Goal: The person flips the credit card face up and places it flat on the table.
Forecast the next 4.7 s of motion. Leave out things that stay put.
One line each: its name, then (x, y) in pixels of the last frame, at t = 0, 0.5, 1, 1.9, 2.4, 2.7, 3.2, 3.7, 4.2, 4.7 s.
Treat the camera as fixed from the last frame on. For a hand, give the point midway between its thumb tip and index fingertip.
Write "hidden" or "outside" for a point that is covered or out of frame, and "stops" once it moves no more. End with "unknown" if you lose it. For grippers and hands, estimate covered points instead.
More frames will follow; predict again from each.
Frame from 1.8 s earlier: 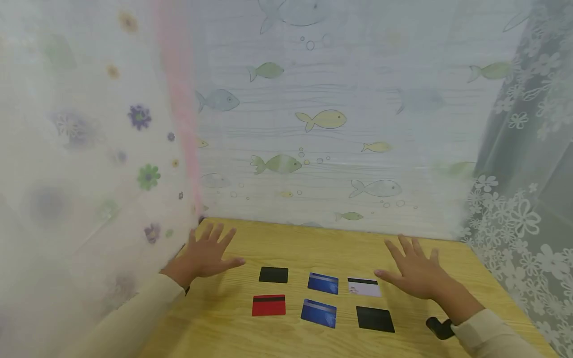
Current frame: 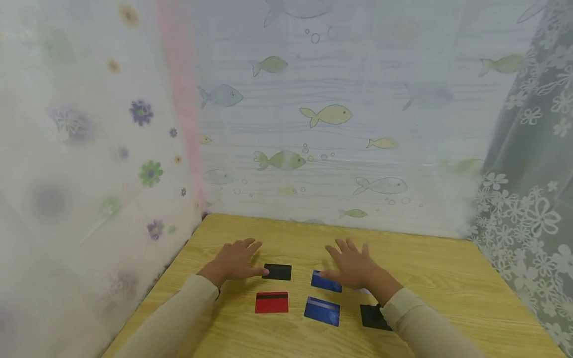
left hand: (262, 257) (267, 265) (267, 270) (266, 273) (267, 273) (265, 273) (264, 268) (265, 262) (267, 258) (264, 256)
right hand: (320, 259) (308, 263) (295, 269) (285, 273) (285, 273) (285, 273) (285, 273) (276, 268) (268, 262) (271, 266)

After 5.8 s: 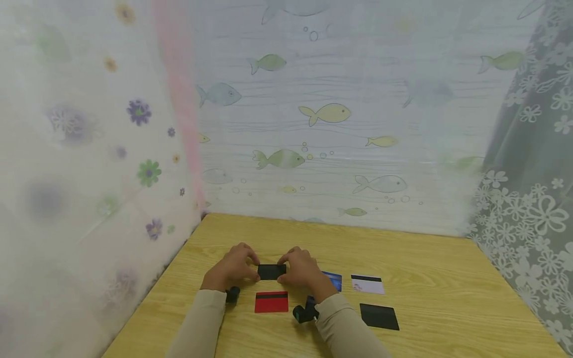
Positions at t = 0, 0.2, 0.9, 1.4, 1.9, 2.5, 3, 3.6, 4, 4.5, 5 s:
black VIP card: (271, 271) (271, 273) (270, 273) (272, 267) (275, 263) (274, 259) (273, 259) (273, 261) (275, 265) (277, 268) (279, 273)
left hand: (257, 273) (257, 274) (257, 277) (261, 266) (266, 260) (267, 257) (268, 268) (265, 270) stops
right hand: (274, 273) (275, 273) (276, 273) (275, 270) (268, 264) (267, 261) (268, 259) (271, 260) (276, 263) (280, 270) (282, 275)

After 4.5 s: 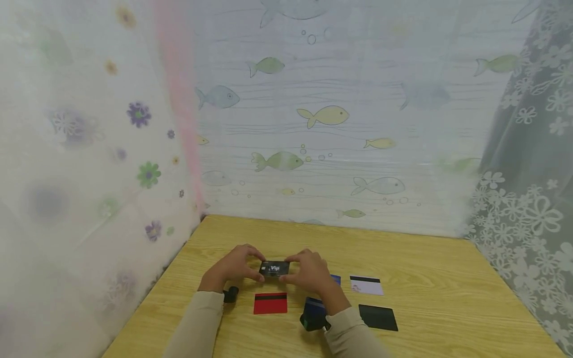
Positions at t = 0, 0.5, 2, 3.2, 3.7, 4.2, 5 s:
blue VIP card: (337, 280) (337, 280) (337, 280) (337, 280) (337, 280) (326, 283) (325, 282)
left hand: (263, 271) (263, 275) (262, 276) (296, 265) (310, 271) (311, 275) (310, 281)
right hand: (279, 271) (281, 276) (281, 277) (319, 272) (335, 277) (335, 283) (331, 284)

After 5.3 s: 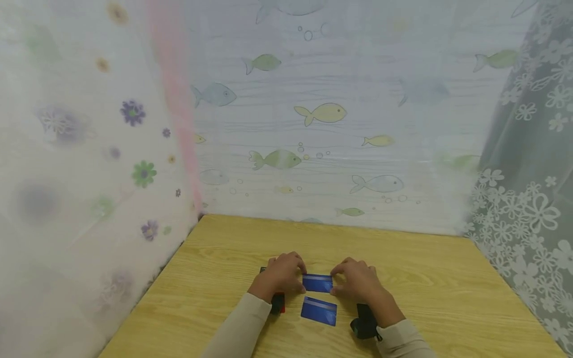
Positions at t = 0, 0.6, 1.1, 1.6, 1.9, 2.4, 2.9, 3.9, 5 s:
blue VIP card: (318, 283) (316, 284) (315, 284) (316, 285) (316, 285) (320, 285) (320, 279) (315, 270) (316, 265)
left hand: (304, 283) (302, 283) (301, 285) (303, 283) (303, 285) (307, 286) (309, 278) (312, 268) (310, 276)
right hand: (327, 284) (324, 285) (322, 284) (324, 286) (324, 286) (320, 286) (315, 281) (309, 272) (311, 264)

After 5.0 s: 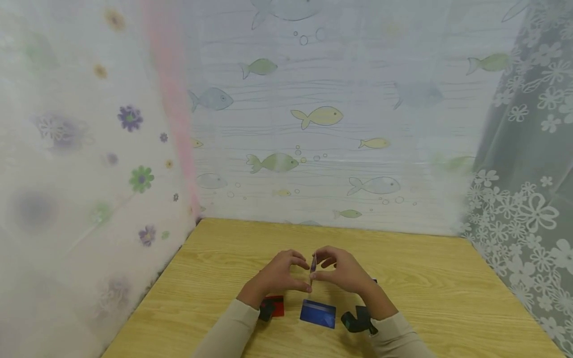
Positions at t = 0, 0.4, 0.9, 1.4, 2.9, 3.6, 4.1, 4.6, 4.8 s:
blue VIP card: (313, 267) (313, 262) (311, 264) (312, 270) (312, 283) (313, 285) stops
left hand: (308, 279) (308, 280) (305, 282) (303, 283) (301, 287) (301, 288) (301, 288) (302, 286) (305, 282)
right hand: (309, 266) (310, 265) (316, 268) (322, 272) (324, 289) stops

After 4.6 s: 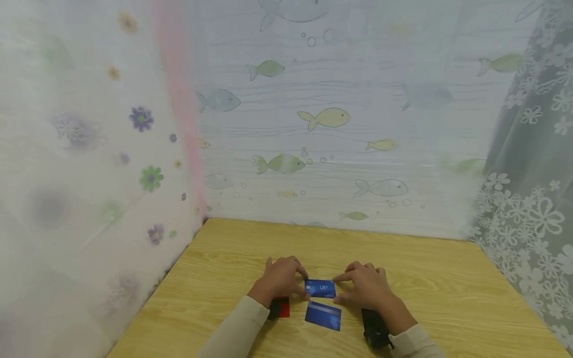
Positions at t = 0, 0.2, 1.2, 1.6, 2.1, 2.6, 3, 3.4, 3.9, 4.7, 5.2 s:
left hand: (307, 288) (311, 283) (347, 286) (356, 284) (355, 292) (355, 292) (355, 293) (356, 292) (356, 291) (356, 291) (361, 289)
right hand: (329, 291) (332, 289) (368, 282) (374, 283) (373, 289) stops

